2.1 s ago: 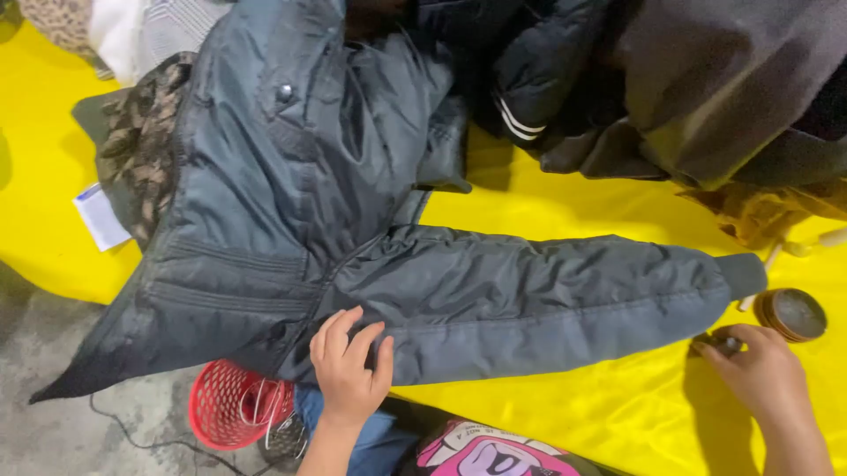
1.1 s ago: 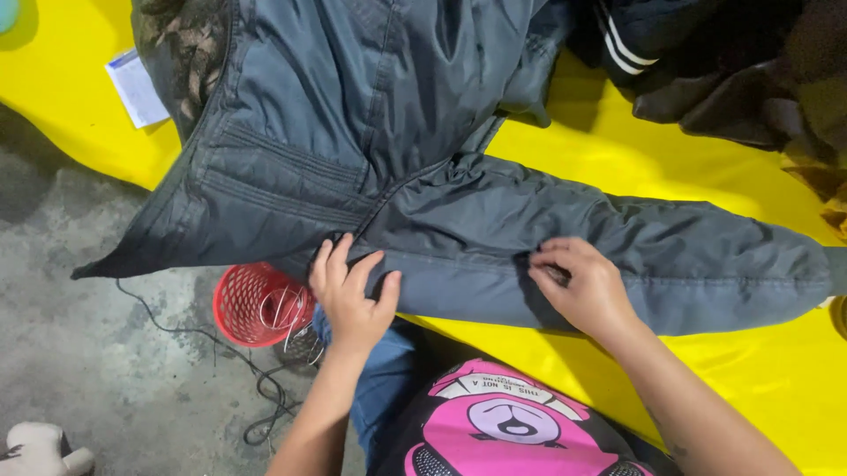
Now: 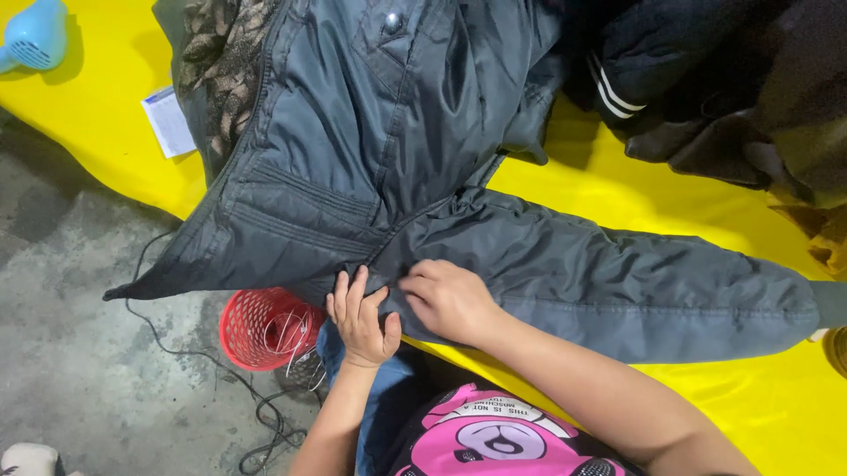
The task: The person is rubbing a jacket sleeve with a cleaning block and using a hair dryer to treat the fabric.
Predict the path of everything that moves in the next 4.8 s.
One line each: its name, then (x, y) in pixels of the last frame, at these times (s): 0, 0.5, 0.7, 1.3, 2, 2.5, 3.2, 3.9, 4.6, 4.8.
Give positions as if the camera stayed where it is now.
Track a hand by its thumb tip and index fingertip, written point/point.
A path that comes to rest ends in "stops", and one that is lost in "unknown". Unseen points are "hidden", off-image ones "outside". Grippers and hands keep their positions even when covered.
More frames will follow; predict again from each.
small dark cleaning block: hidden hidden hidden hidden hidden (447, 285) (426, 285) (429, 288) (432, 291) (471, 298)
left hand: (397, 319)/(386, 292) (398, 319)/(384, 294) (397, 320)/(387, 292) (392, 316)/(383, 290) (391, 314)/(381, 290) (402, 310)/(395, 287) (404, 313)/(397, 291) (405, 306)/(398, 290) (428, 316)/(421, 301) (427, 316)/(423, 299)
right hand: (406, 296)/(404, 289) (380, 285)/(380, 277) (415, 291)/(416, 287) (411, 291)/(405, 285) (421, 292)/(416, 289) (445, 291)/(440, 287) (425, 292)/(425, 286) (418, 295)/(418, 297) (435, 299)/(431, 294) (466, 303)/(463, 297)

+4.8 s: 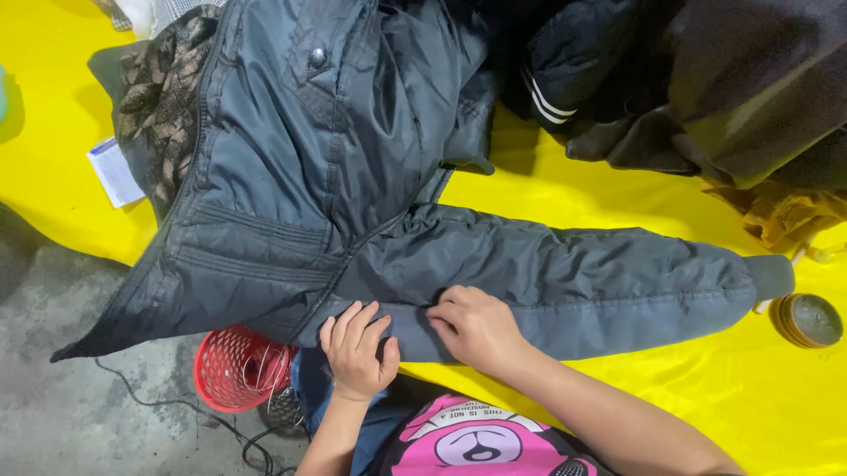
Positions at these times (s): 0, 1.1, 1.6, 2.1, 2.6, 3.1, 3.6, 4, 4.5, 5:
small dark cleaning block: (435, 315) (452, 316) (439, 321) (419, 318) (417, 316) (447, 311) (477, 309) (464, 315) (439, 321) (420, 319)
right hand: (430, 320)/(428, 315) (442, 316)/(444, 311) (432, 321)/(433, 317) (413, 320)/(414, 316) (412, 321)/(413, 317) (435, 313)/(433, 305) (465, 308)/(465, 303) (455, 318)/(454, 309) (432, 321)/(434, 316) (419, 322)/(417, 318)

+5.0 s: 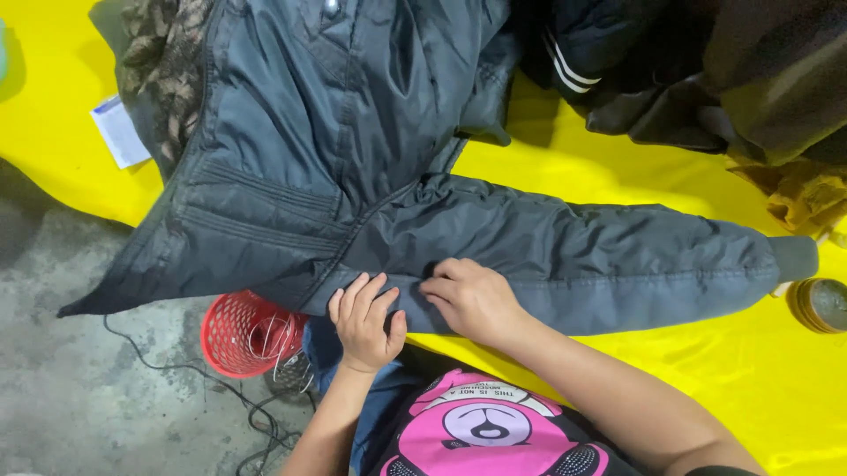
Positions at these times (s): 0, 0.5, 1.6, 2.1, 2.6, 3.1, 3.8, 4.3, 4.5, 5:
small dark cleaning block: (429, 290) (424, 289) (412, 290) (435, 283) (466, 286) (480, 281) (462, 279) (454, 283) (406, 276) (433, 282)
left hand: (402, 314)/(397, 292) (400, 315)/(395, 293) (400, 314)/(395, 293) (400, 313)/(395, 291) (400, 314)/(396, 292) (399, 311)/(394, 292) (399, 311)/(395, 291) (400, 315)/(396, 292) (399, 314)/(393, 290) (400, 332)/(386, 296)
right hand: (428, 292)/(425, 288) (423, 289)/(422, 284) (410, 294)/(408, 286) (429, 285)/(429, 276) (457, 289)/(457, 281) (473, 282)/(470, 278) (460, 281)/(455, 275) (453, 286)/(454, 281) (404, 277)/(406, 269) (429, 286)/(429, 278)

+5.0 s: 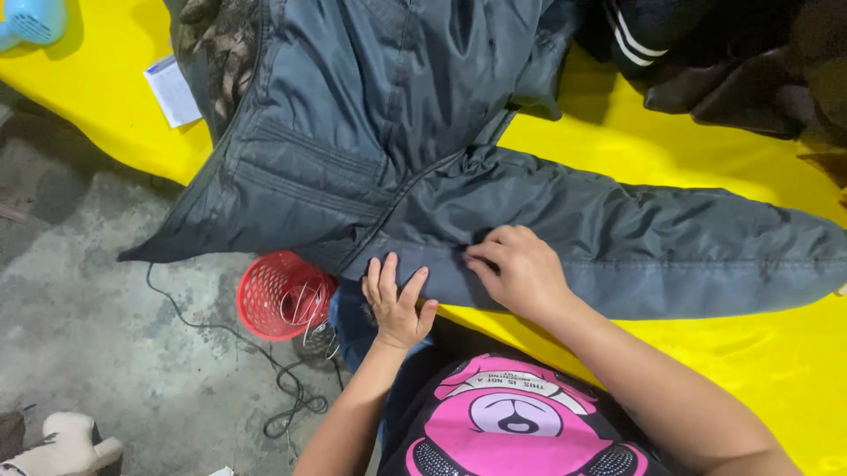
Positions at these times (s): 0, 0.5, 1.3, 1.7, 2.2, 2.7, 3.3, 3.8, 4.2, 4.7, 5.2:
small dark cleaning block: (475, 258) (465, 256) (595, 270) (584, 272) (611, 275) (609, 278) (613, 277) (606, 264) (606, 264) (606, 264) (593, 266)
left hand: (437, 307)/(425, 270) (438, 305)/(426, 269) (447, 268)/(434, 245) (506, 258)/(499, 235) (510, 259)/(501, 238) (566, 208)/(573, 196) (561, 202)/(549, 207) (582, 226)/(570, 184) (572, 224)/(567, 175) (579, 227)/(570, 175) (542, 255)/(532, 237)
right hand: (470, 261)/(470, 254) (461, 258)/(462, 249) (587, 269)/(589, 262) (575, 271)/(578, 264) (597, 275)/(603, 267) (596, 283)/(604, 268) (599, 282)/(605, 268) (617, 250)/(642, 215) (580, 214)/(611, 153) (600, 252)/(647, 197) (587, 273)/(588, 256)

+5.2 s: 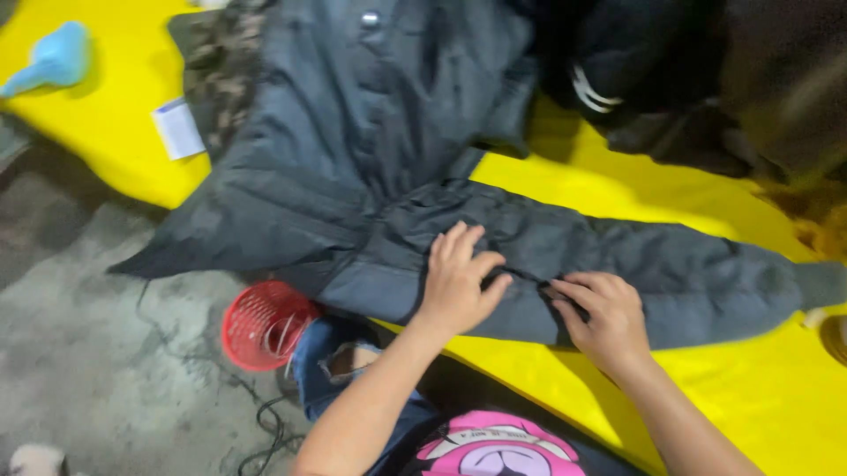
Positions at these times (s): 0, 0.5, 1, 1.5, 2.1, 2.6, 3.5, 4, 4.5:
small dark cleaning block: (557, 292) (569, 298) (556, 296) (525, 291) (534, 293) (587, 294) (520, 291) (551, 297) (656, 309)
right hand: (554, 300)/(554, 283) (570, 303)/(567, 294) (552, 298)/(552, 289) (520, 292)/(518, 285) (530, 294)/(529, 285) (582, 292)/(581, 289) (517, 293)/(515, 290) (550, 301)/(550, 296) (647, 306)/(646, 303)

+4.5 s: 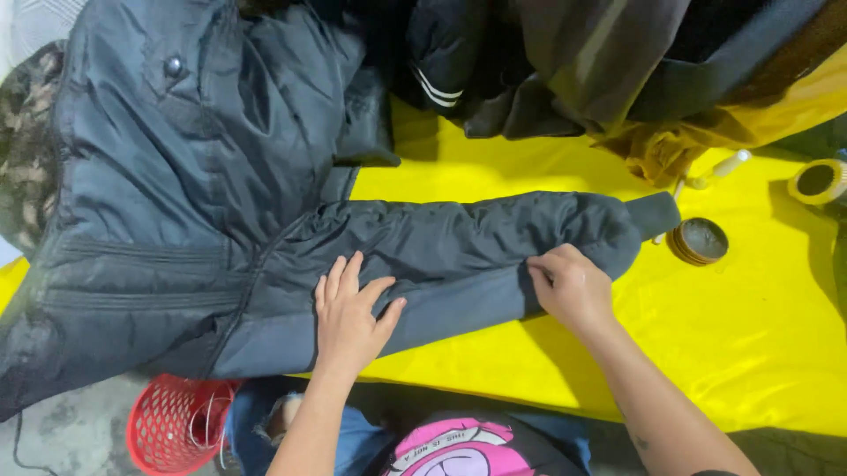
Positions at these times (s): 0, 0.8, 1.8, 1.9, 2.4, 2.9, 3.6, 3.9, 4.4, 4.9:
small dark cleaning block: (540, 270) (543, 273) (494, 278) (528, 267) (481, 285) (474, 285) (485, 295) (531, 269) (494, 287) (531, 272)
right hand: (534, 269)/(533, 266) (534, 277)/(536, 270) (487, 279)/(488, 271) (520, 270)/(522, 260) (470, 285)/(472, 278) (464, 289)/(466, 280) (479, 299)/(474, 290) (527, 271)/(524, 264) (482, 288)/(485, 279) (519, 271)/(526, 262)

